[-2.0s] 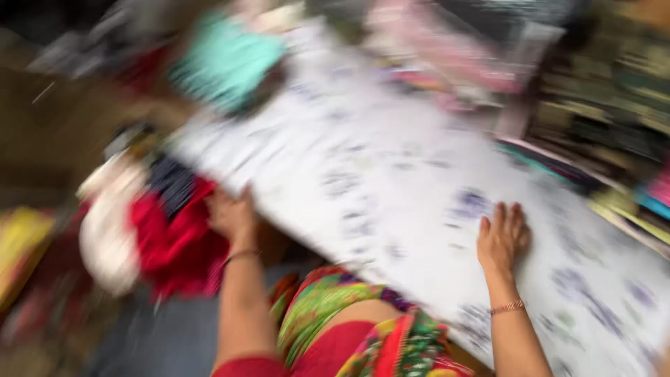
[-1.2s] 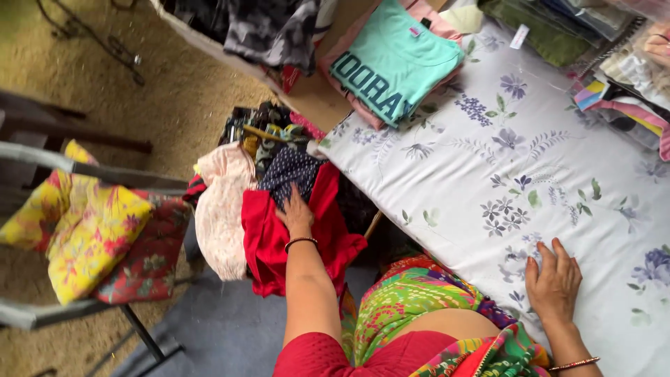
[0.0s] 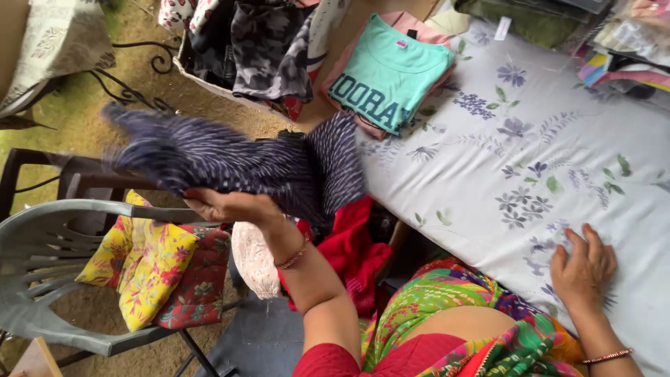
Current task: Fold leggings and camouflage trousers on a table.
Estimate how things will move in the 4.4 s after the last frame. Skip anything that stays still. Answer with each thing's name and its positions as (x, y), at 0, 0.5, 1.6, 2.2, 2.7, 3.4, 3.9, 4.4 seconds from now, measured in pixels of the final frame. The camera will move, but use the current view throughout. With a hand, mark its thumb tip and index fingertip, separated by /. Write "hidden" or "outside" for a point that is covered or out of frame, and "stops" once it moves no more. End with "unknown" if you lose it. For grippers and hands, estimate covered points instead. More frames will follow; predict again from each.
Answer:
navy polka-dot leggings: (246, 162) (551, 222) outside outside outside (632, 243) (577, 247) outside
left hand: (303, 164)/(303, 156) (577, 287)/(595, 252) outside (472, 165)/(430, 152) (407, 152)/(380, 133) (417, 153)/(398, 141) unknown
right hand: (558, 249)/(569, 237) outside outside outside outside outside outside outside

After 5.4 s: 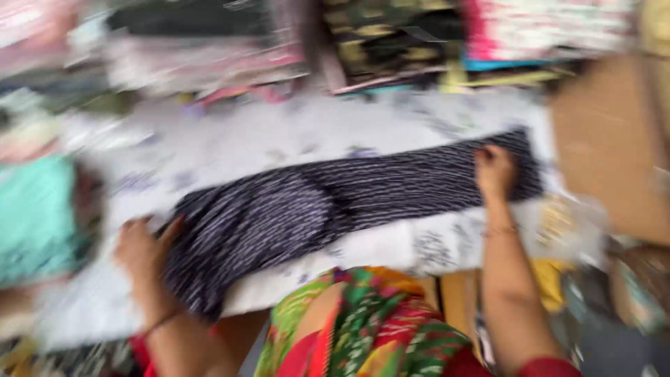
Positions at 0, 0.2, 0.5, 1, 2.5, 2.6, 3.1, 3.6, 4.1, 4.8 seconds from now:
navy polka-dot leggings: (330, 202) (336, 203) (329, 215) (318, 183) (300, 168) (308, 170) (324, 196) (326, 182) (312, 205) (308, 187)
left hand: (176, 222)/(151, 220) (183, 235)/(169, 230) (147, 235)/(150, 231) (150, 188)/(138, 184) (152, 226)/(153, 216) (150, 242)/(153, 233) (156, 298)/(151, 297) (126, 223)/(118, 220) (195, 164)/(183, 163) (213, 160)/(185, 142)
right hand: (480, 152)/(488, 147) (505, 149)/(513, 137) (511, 147)/(511, 138) (503, 118)/(510, 106) (471, 191)/(478, 162) (473, 185)/(482, 162) (518, 208)/(518, 195) (417, 157)/(429, 140) (410, 144)/(425, 122) (406, 156)/(413, 143)

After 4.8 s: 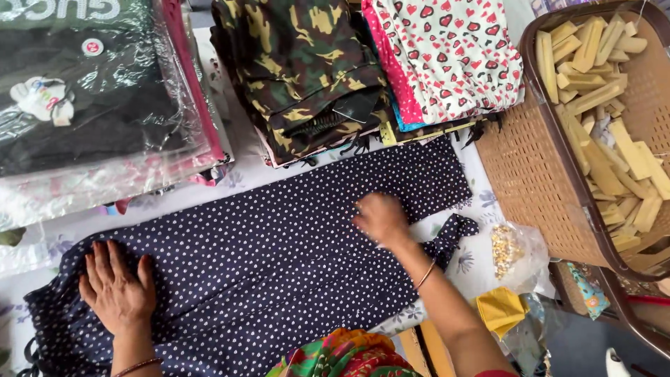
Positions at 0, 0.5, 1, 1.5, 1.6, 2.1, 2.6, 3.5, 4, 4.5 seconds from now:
navy polka-dot leggings: (262, 267) (256, 262) (265, 265) (297, 252) (294, 255) (283, 253) (263, 271) (263, 232) (268, 233) (261, 272)
left hand: (146, 257)/(109, 241) (146, 254)/(109, 243) (136, 260)/(123, 260) (59, 283)/(44, 291) (55, 286)/(38, 291) (122, 355)/(66, 364) outside (35, 285)/(16, 271) (74, 275)/(74, 251) (28, 310)/(21, 293)
right hand: (360, 214)/(365, 200) (350, 214)/(352, 184) (352, 209)/(365, 177) (377, 181)/(398, 158) (376, 181)/(397, 159) (368, 283)/(371, 255) (434, 279)/(434, 261) (443, 151)/(433, 146) (432, 162)/(415, 140) (480, 198)/(479, 186)

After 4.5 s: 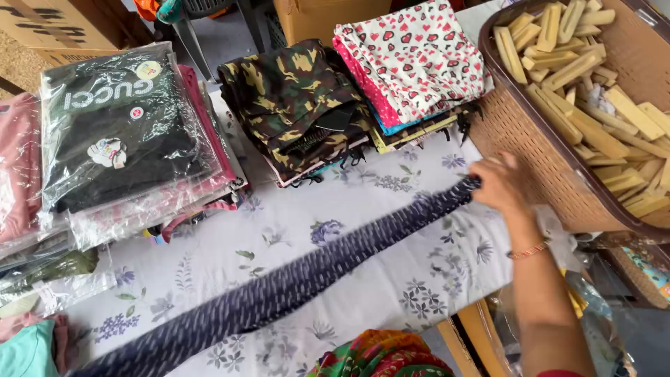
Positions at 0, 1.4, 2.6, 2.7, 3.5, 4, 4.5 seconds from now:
navy polka-dot leggings: (288, 285) (301, 286) (304, 287) (301, 288) (304, 290) (296, 294) (299, 287)
left hand: (104, 345)/(98, 330) (161, 369)/(141, 372) (256, 286)/(236, 270) (257, 286)/(236, 268) (256, 288)/(235, 272) (256, 289)/(235, 273) (259, 282)/(239, 266)
right hand: (478, 186)/(473, 175) (477, 219)/(495, 215) (422, 201)/(434, 180) (444, 186)/(457, 171) (454, 176)/(463, 170) (422, 213)/(430, 217) (415, 197)/(426, 173)

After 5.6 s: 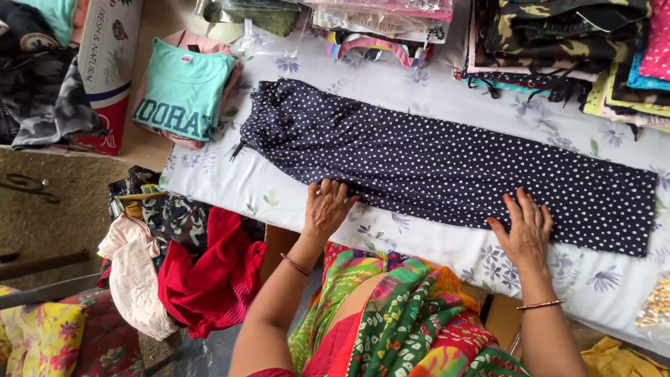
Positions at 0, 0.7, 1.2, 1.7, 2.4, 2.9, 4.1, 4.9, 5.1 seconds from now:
navy polka-dot leggings: (440, 170) (433, 168) (420, 171) (421, 172) (405, 173) (401, 170) (404, 171) (440, 171) (455, 169)
left hand: (356, 199)/(342, 191) (336, 210)/(342, 198) (355, 220)/(360, 208) (375, 221)/(388, 210) (396, 209)/(396, 192) (423, 229)/(433, 198) (401, 154)/(389, 126) (310, 134)/(300, 124) (290, 123)/(268, 110)
right hand: (488, 220)/(506, 196) (476, 226)/(486, 213) (459, 232)/(462, 224) (441, 225)/(440, 219) (612, 236)/(638, 244) (651, 239)/(666, 245) (506, 190)/(541, 160) (531, 175)/(566, 175) (455, 167)/(482, 152)

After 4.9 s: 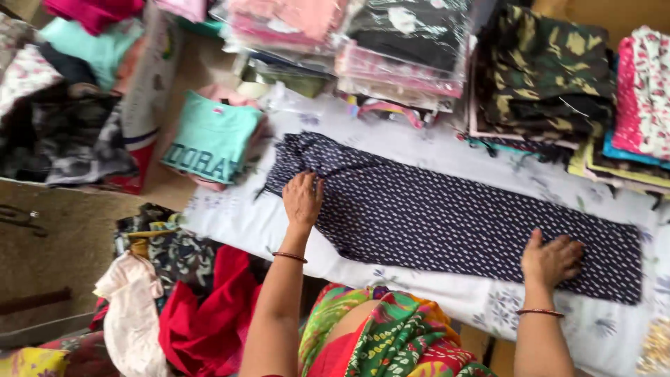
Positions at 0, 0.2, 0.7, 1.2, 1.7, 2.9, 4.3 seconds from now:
navy polka-dot leggings: (445, 222) (459, 221) (456, 219) (464, 226) (460, 226) (444, 217) (415, 212)
left hand: (325, 183)/(315, 173) (306, 171)/(286, 159) (299, 169)/(285, 164) (301, 160)/(292, 152) (298, 159)/(291, 149) (361, 172)/(357, 156) (354, 270)/(362, 246)
right hand: (527, 228)/(560, 230) (458, 219)/(482, 206) (450, 220)/(470, 206) (451, 223)/(472, 208) (450, 223)/(471, 208) (359, 245)/(361, 229) (466, 267)/(473, 253)

